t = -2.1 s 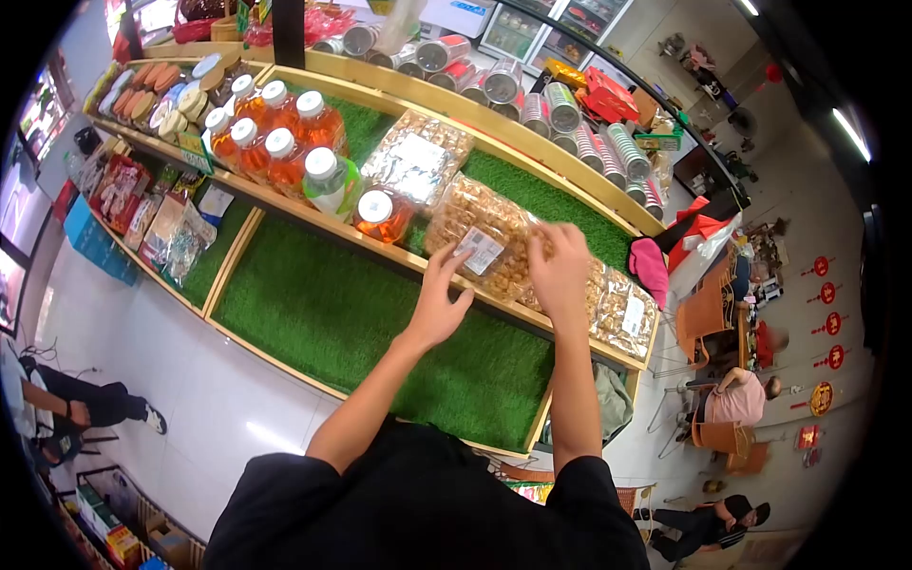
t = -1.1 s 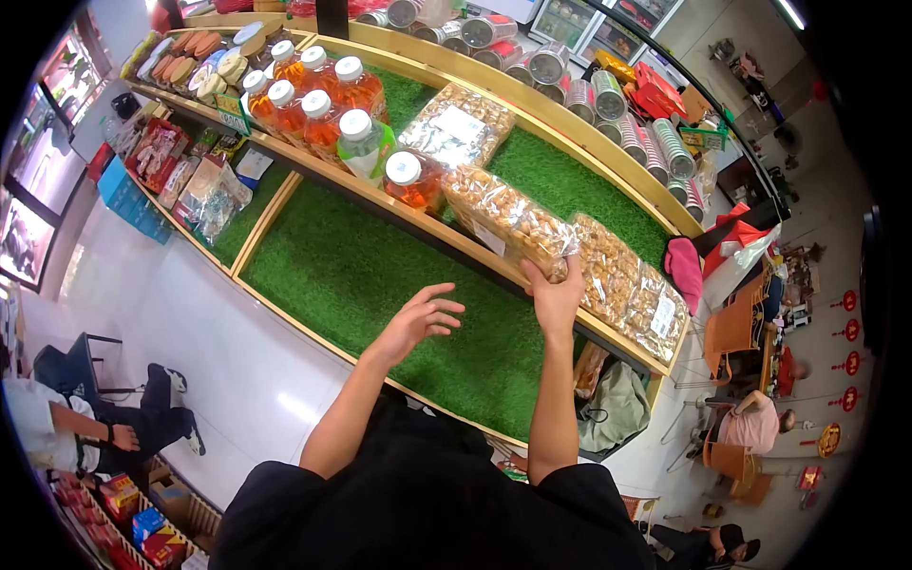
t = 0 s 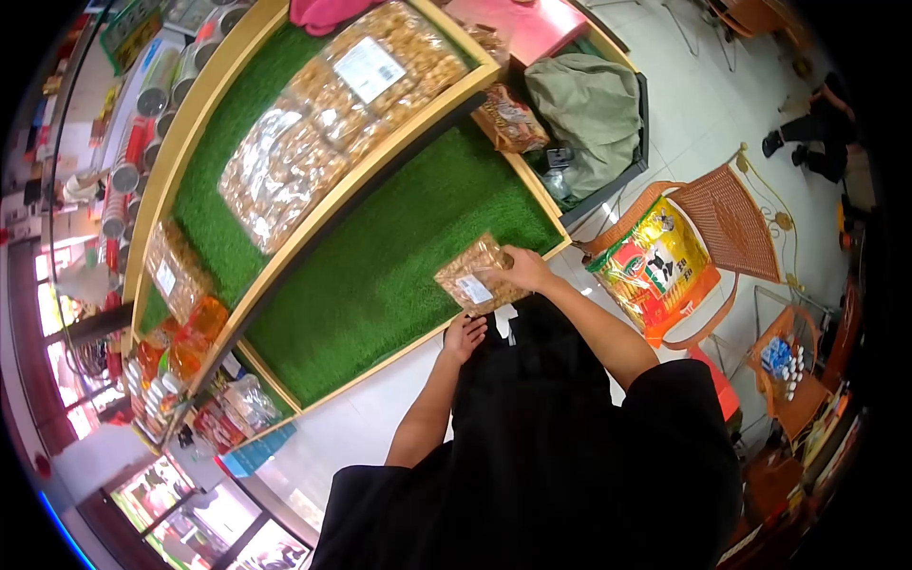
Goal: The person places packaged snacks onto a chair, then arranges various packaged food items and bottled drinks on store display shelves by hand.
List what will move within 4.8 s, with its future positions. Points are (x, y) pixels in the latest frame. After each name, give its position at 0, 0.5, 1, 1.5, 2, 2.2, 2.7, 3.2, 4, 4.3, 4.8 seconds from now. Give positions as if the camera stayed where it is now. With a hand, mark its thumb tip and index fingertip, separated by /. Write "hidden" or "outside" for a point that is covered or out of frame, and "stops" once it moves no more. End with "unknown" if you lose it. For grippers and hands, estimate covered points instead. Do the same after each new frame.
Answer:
clear pack of golden snacks: (480, 276) (492, 225) (502, 235) stops
clear pack of golden snacks: (177, 271) (177, 271) (177, 271) (177, 271) (177, 271) (177, 271) (177, 271) (170, 280) (189, 247) (194, 248) (202, 223)
left hand: (465, 313)/(475, 315) (465, 275)/(459, 267) (501, 295)/(493, 278) (444, 340)/(450, 346) (422, 381)/(425, 378) (407, 387)/(413, 382) (301, 361)/(296, 349) (170, 268)/(153, 265) (216, 234)/(183, 240) (217, 237)/(202, 225) (197, 265)/(192, 265)
right hand: (491, 272)/(506, 255) (517, 221)/(520, 200) (532, 249)/(525, 227) (527, 245)/(530, 240) (428, 264)/(421, 262) (370, 307)/(363, 306) (217, 302)/(206, 293) (225, 297)/(200, 273) (221, 295)/(194, 273) (220, 295)/(210, 277) (225, 273)/(208, 257)

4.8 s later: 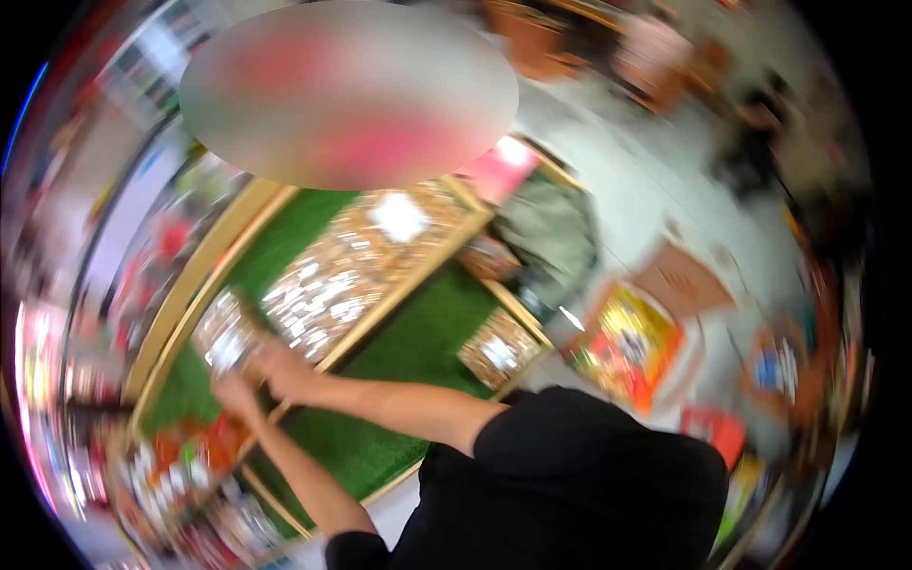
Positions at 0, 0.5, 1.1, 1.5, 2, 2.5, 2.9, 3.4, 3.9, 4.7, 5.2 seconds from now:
clear pack of golden snacks: (232, 335) (201, 358) (436, 428) (444, 413) (433, 407) (458, 388) (447, 398) stops
clear pack of golden snacks: (325, 289) (325, 289) (325, 289) (325, 289) (325, 289) (325, 289) (325, 289) (320, 307) (453, 400) (450, 382) (447, 372)
left hand: (229, 371)/(221, 371) (231, 415)/(206, 412) (411, 437)/(406, 422) (430, 413)/(422, 404) (422, 401)/(412, 388) (440, 393)/(431, 382) (433, 391)/(430, 378) (319, 395)/(337, 361) (416, 436)/(409, 396) (442, 404)/(432, 385) (428, 412)/(424, 401)
right hand: (273, 375)/(257, 359) (262, 404)/(247, 386) (440, 451)/(441, 442) (465, 437)/(461, 437) (441, 432)/(437, 435) (466, 401)/(466, 406) (444, 354)/(436, 349) (279, 299)/(276, 275) (454, 363)/(442, 364) (453, 394)/(466, 379) (451, 390)/(461, 359)

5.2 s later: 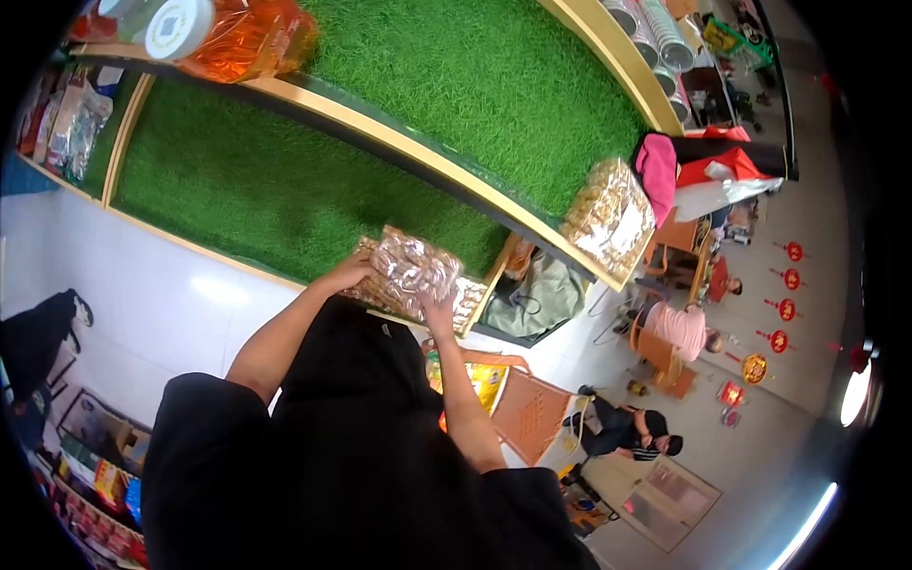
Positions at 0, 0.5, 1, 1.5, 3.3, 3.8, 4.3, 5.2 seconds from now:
clear pack of golden snacks: (416, 268) (355, 207) (475, 246) stops
clear pack of golden snacks: (610, 218) (610, 218) (610, 218) (610, 218) (417, 219) stops
orange drink bottle with white cap: (235, 36) (235, 36) (235, 36) (235, 36) (235, 36) (235, 36) (235, 36) (228, 78)
left hand: (369, 273)/(373, 258) (331, 225)/(324, 214) (439, 271)/(442, 247) (517, 282)/(522, 278) (399, 228)/(385, 199) (320, 269)/(320, 277) (254, 414)/(257, 414) (183, 286)/(202, 246)
right hand: (419, 295)/(445, 283) (382, 223)/(405, 201) (470, 319)/(470, 313) (474, 404)/(468, 406) (450, 308)/(444, 301) (468, 351)/(460, 347) (401, 295)/(395, 297) (170, 158)/(189, 66)

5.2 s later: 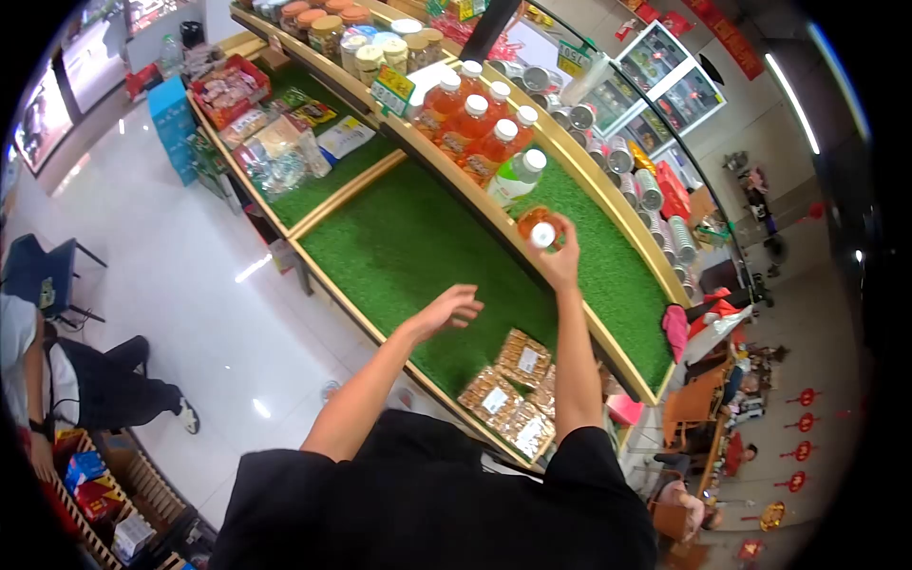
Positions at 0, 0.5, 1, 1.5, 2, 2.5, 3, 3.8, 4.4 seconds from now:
orange drink bottle with white cap: (539, 228) (444, 376) (457, 384) (465, 385) (464, 388) (464, 388) (460, 388) (461, 381) (459, 379)
left hand: (472, 303)/(473, 295) (448, 352)/(455, 362) (464, 369)/(462, 382) (449, 366)/(443, 373) (438, 339)/(437, 340) (430, 401)/(433, 403) (377, 462)/(380, 460) (353, 467)/(354, 466) (350, 387)/(347, 393)
right hand: (532, 242)/(555, 218) (465, 381)/(479, 365) (482, 390)/(488, 376) (485, 387)/(485, 370) (511, 326)/(510, 313) (486, 386)/(485, 368) (464, 401)/(468, 379) (481, 388)/(476, 372) (467, 386)/(466, 371)

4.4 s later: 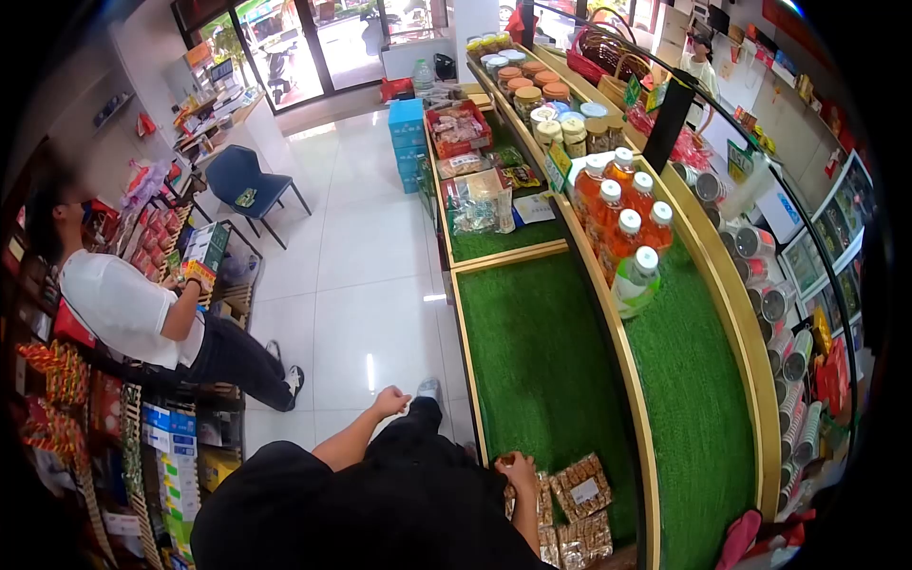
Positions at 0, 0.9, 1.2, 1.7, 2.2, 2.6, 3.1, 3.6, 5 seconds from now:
left hand: (410, 398)/(406, 401) (346, 391)/(348, 394) (351, 345)/(352, 351) (388, 266)/(384, 267) (352, 288)/(355, 296) (350, 340)/(354, 347) (352, 339)/(358, 345) (349, 351)/(355, 354) (469, 329)/(472, 332)
right hand: (500, 466)/(512, 455) (494, 386)/(495, 391) (487, 380)/(485, 381) (474, 334)/(471, 340) (464, 247)/(466, 246) (455, 254)/(458, 254) (447, 255)/(457, 255) (456, 255)/(460, 253) (546, 390)/(546, 387)

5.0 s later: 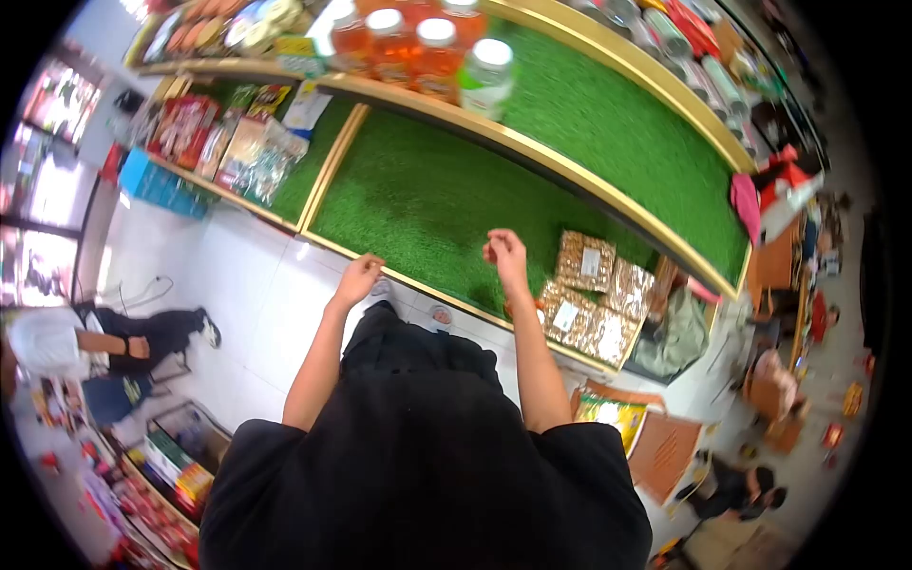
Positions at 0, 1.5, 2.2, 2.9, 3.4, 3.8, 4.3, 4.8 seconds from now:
green-label bottle with white cap: (486, 80) (503, 258) (542, 282) stops
left hand: (378, 266)/(382, 264) (500, 240)/(497, 270) (546, 272)/(535, 292) (509, 320)/(507, 327) (481, 297)/(481, 299) (387, 236)/(395, 237) (368, 144)/(379, 133) (420, 109)/(417, 76)
right hand: (494, 240)/(490, 237) (501, 257)/(525, 254) (541, 288)/(559, 292) (532, 314)/(558, 307) (528, 342)/(555, 327) (497, 335)/(498, 332) (421, 37)/(428, 20) (426, 45)/(437, 27)

